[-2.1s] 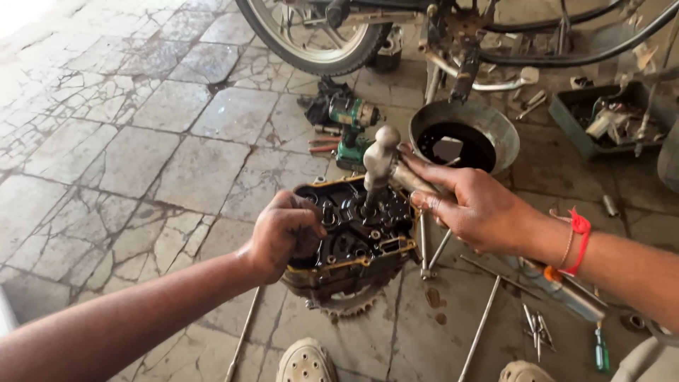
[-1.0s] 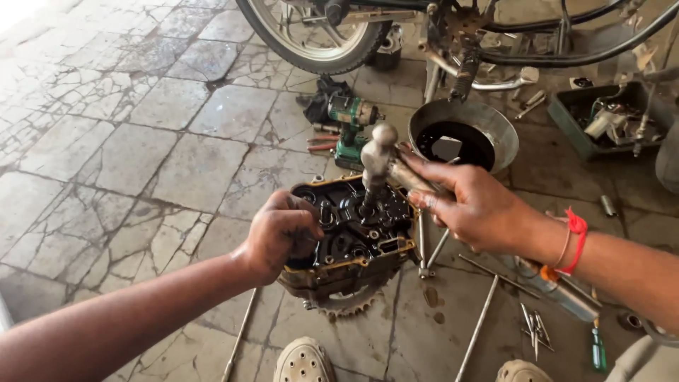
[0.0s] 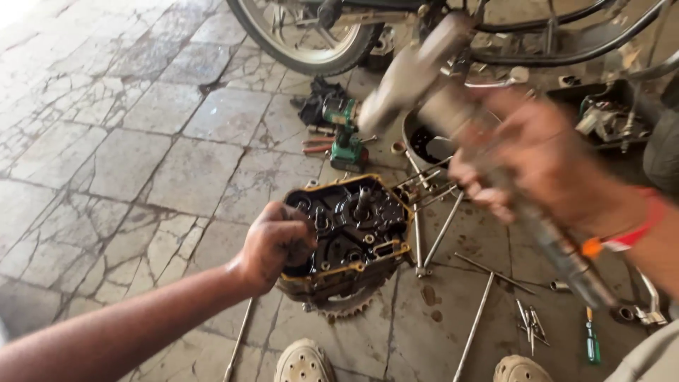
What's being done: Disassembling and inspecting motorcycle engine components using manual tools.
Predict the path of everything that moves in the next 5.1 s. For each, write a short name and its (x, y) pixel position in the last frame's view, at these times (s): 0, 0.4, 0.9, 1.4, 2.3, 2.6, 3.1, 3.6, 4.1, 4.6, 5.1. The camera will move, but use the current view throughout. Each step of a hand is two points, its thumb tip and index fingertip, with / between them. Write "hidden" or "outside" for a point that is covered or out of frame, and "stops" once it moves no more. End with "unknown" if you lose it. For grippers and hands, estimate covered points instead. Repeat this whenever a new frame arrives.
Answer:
ball-peen hammer: (467, 133) (532, 268) (436, 303) (429, 290) (431, 321) (404, 344) (409, 338) stops
crankcase half with yellow gasket: (345, 228) (348, 221) (350, 223) (349, 219) (342, 221) (340, 222) (348, 222) (351, 222) (347, 203) (343, 203) (288, 100)
crankcase half with gears: (342, 286) (342, 281) (347, 281) (349, 279) (350, 281) (347, 283) (348, 233) stops
left hand: (306, 234)/(307, 240) (309, 233)/(311, 237) (312, 236)/(314, 241) (314, 236)/(316, 239) (319, 178)/(303, 183) (321, 179)/(301, 202) (323, 202)/(316, 216) (326, 214)/(312, 216) (323, 209)/(312, 205) (324, 194)/(301, 201) (266, 40)/(215, 51)
right hand: (468, 148)/(444, 126) (525, 256)/(513, 273) (429, 346)/(435, 337) (424, 329)/(428, 322) (418, 360)/(426, 355) outside/(416, 370) (425, 194)/(415, 209) (386, 203)/(396, 219) (383, 171)/(390, 185) (382, 158)/(389, 182) (372, 41)/(382, 64)

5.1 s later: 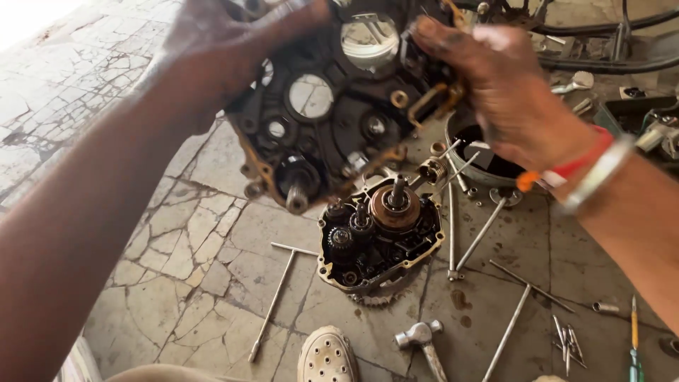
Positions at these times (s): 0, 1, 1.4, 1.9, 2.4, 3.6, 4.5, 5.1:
crankcase half with yellow gasket: (334, 95) (275, 186) (270, 193) (270, 194) (271, 193) (295, 199) stops
crankshaft with piston: (397, 205) (394, 202) (391, 195) (396, 200) (397, 189) (596, 238) (538, 233) (548, 216)
left hand: (319, 36)/(266, 44) (281, 178)/(252, 172) (267, 192)/(235, 190) (267, 186)/(237, 182) (271, 189)/(238, 174) (316, 164)/(290, 135) (557, 157)/(584, 181) (606, 176)/(649, 140)
right hand: (426, 41)/(430, 65) (424, 146)/(421, 146) (428, 138)/(420, 142) (379, 156)/(382, 184) (394, 138)/(404, 163) (673, 188)/outside outside outside

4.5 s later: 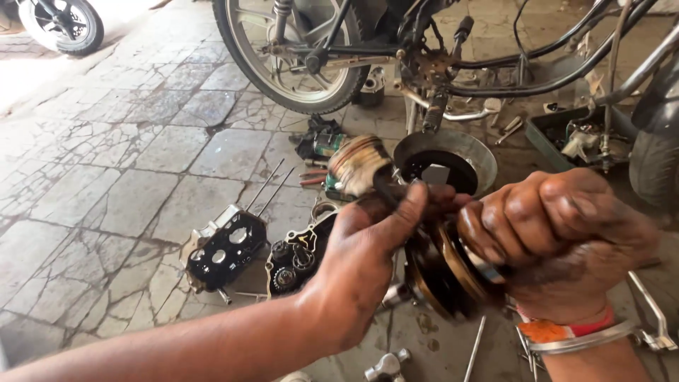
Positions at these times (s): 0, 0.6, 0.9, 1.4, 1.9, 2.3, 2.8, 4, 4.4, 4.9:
crankshaft with piston: (435, 255) (438, 239) (438, 241) (443, 241) (447, 243) (446, 243) (449, 249) (468, 237) (520, 226) (518, 253)
left hand: (420, 190)/(451, 206) (436, 206)/(468, 173) (414, 190)/(452, 186) (418, 178)/(462, 193) (430, 182)/(470, 187) (429, 183)/(471, 190) (426, 184)/(467, 192) (412, 190)/(415, 211) (338, 198)/(338, 223) (329, 199)/(325, 226)
right hand: (578, 200)/(585, 242) (566, 158)/(568, 223) (571, 168)/(575, 231) (591, 167)/(588, 228) (589, 163)/(587, 228) (592, 166)/(591, 229) (604, 168)/(599, 225) (608, 157)/(612, 218) (580, 171)/(585, 201) (530, 215)/(531, 230)

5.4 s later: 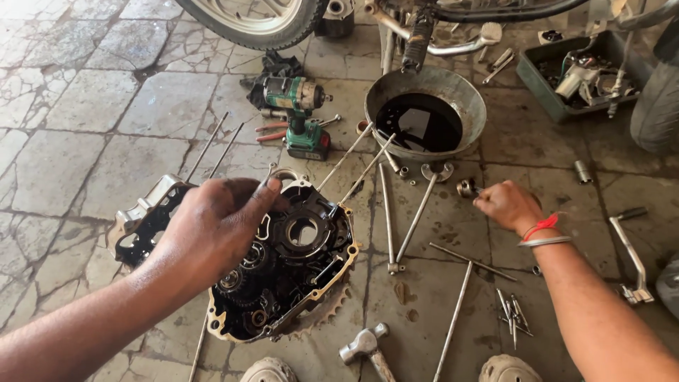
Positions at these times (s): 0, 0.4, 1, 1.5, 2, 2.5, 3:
crankcase half with yellow gasket: (149, 221) (149, 221) (149, 221) (149, 221) (156, 238) (93, 273) hidden
crankshaft with piston: (483, 196) (500, 222) (495, 230) stops
left hand: (281, 185)/(274, 210) (226, 155)/(217, 172) (117, 233)/(79, 218) (135, 247)/(91, 218) (167, 245)/(131, 230) (132, 233)/(115, 234) outside
right hand: (476, 201)/(480, 203) (462, 244)/(464, 244) (450, 243)/(465, 236) (422, 261)/(433, 253) (423, 260)/(433, 255) (422, 234)/(435, 238) (413, 179)/(412, 182)

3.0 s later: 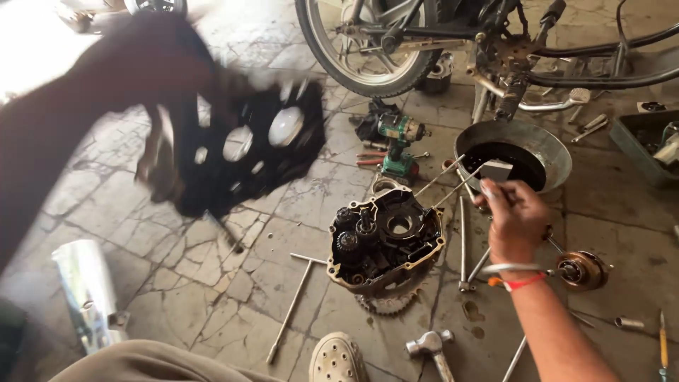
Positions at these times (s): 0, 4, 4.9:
crankcase half with yellow gasket: (233, 143) (261, 190) (265, 186)
left hand: (246, 105)/(224, 116) (252, 186)/(218, 209) (245, 187)/(213, 160)
right hand: (489, 184)/(487, 189) outside (353, 253)/(336, 237)

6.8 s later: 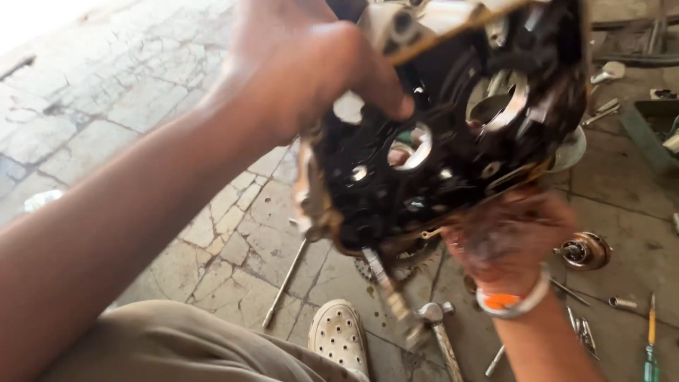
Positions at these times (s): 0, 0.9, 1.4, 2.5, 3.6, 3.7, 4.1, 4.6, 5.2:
crankcase half with yellow gasket: (440, 127) (402, 177) (396, 182) (398, 196) (397, 201) (396, 202) (391, 203) (391, 204) (385, 199)
left hand: (392, 112)/(354, 89) (371, 147)/(351, 143) (369, 156)/(343, 147) (368, 167)/(349, 164) (347, 174)/(351, 166) (346, 175)/(350, 166) (342, 175)/(345, 202) (342, 178)/(351, 209) (336, 168)/(364, 209)
right hand: (526, 190)/(495, 177) (450, 175)/(433, 171) (442, 182)/(426, 181) (439, 195)/(423, 197) (461, 209)/(466, 240) (467, 206)/(481, 218) (453, 207)/(439, 214) (458, 215)/(441, 215) (467, 200)/(442, 204)

